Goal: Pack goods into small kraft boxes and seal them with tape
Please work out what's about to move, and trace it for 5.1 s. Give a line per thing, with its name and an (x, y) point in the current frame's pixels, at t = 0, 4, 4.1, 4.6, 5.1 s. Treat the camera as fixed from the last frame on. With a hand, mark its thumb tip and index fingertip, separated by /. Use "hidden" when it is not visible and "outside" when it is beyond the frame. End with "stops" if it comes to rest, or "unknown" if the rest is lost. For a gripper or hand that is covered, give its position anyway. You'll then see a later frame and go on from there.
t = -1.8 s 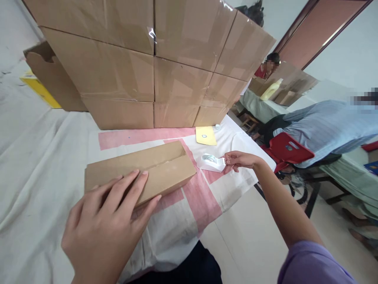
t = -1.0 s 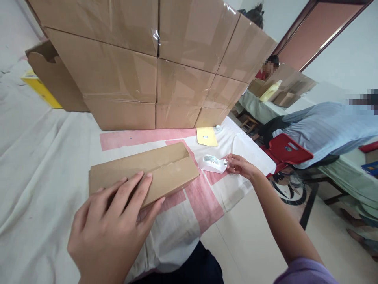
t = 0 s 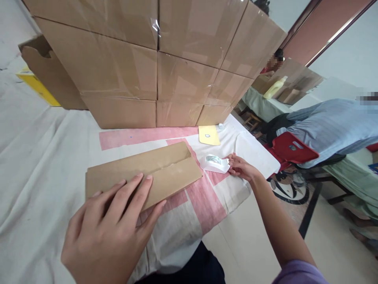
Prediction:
small kraft box: (146, 174) (152, 180) (150, 183) (155, 179) (152, 176)
piece of clear tape: hidden hidden hidden (235, 156) (189, 142)
left hand: (157, 203)/(148, 175) (150, 200)/(152, 178) (148, 199)/(147, 175) (150, 204)/(158, 182) (182, 189)/(178, 188)
right hand: (228, 164)/(230, 161) (231, 167)/(231, 161) (231, 164)/(233, 161) (234, 162)/(239, 156) (184, 154)/(190, 140)

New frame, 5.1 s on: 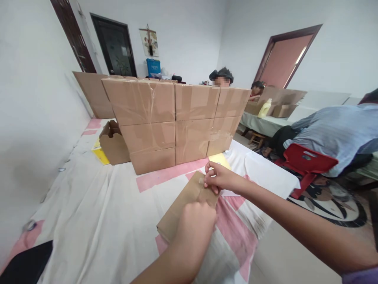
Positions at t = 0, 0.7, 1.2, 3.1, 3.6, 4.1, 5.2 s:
small kraft box: (187, 205) (189, 206) (187, 207) hidden (251, 144) (245, 139) (245, 139)
small kraft box: (114, 144) (114, 144) (114, 144) (114, 144) (114, 144) (114, 144) (54, 151)
piece of clear tape: (207, 174) (204, 186) (202, 187) hidden hidden hidden hidden
left hand: (210, 212)/(207, 213) (213, 212)/(208, 202) (205, 207)/(205, 209) unknown
right hand: (205, 183)/(207, 172) (200, 186)/(203, 175) (205, 188)/(216, 188) unknown

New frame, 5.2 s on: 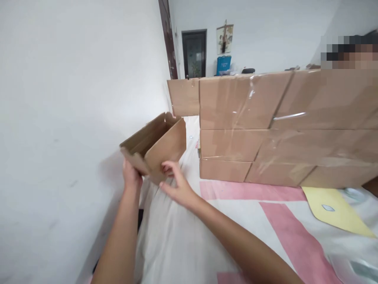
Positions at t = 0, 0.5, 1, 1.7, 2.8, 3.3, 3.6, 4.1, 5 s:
small kraft box: (155, 148) outside outside hidden hidden hidden outside outside outside
yellow product carton: hidden hidden (230, 236) hidden outside outside outside outside hidden
left hand: (138, 153)/(139, 149) (208, 232)/(206, 213) (219, 263)/(214, 230) unknown
right hand: (163, 184)/(162, 165) outside outside outside unknown

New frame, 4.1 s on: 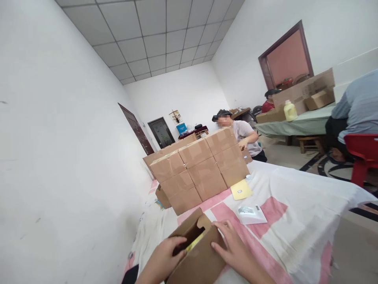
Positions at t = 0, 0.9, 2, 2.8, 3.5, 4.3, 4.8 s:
piece of clear tape: hidden hidden hidden hidden hidden (257, 210) (244, 207)
left hand: (185, 252)/(188, 246) (178, 243)/(185, 239) (193, 267)/(189, 250) stops
right hand: (215, 243)/(210, 227) (209, 232)/(209, 224) (246, 203)/(254, 209) (247, 210)/(254, 207) (255, 210)/(261, 210) (259, 215)/(265, 214) (242, 210)/(248, 211)

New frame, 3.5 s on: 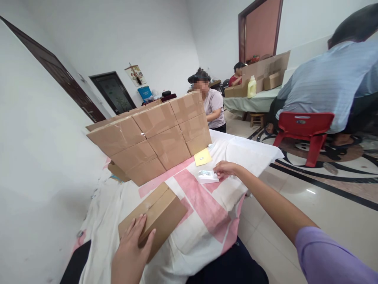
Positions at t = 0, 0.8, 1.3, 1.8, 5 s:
small kraft box: (154, 220) (174, 204) (183, 197) (187, 201) hidden
small kraft box: (118, 171) (118, 171) (118, 171) (118, 171) (122, 163)
piece of clear tape: hidden (214, 172) (203, 172) (155, 192) hidden
right hand: (212, 172)/(217, 172) (215, 176)/(219, 174) (201, 174)/(206, 174) (151, 199)/(152, 181) (115, 172)/(119, 164)

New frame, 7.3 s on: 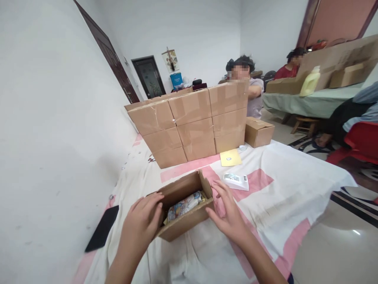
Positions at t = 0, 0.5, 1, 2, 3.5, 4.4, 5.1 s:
piece of clear tape: hidden hidden hidden hidden hidden (247, 179) (194, 185)
left hand: (161, 210)/(166, 199) (170, 219)/(176, 207) (169, 205)/(175, 191) (181, 214)/(178, 195) (181, 214)/(177, 195) (182, 213)/(177, 195) (178, 217)/(179, 197)
right hand: (211, 207)/(210, 187) (203, 202)/(201, 191) unknown

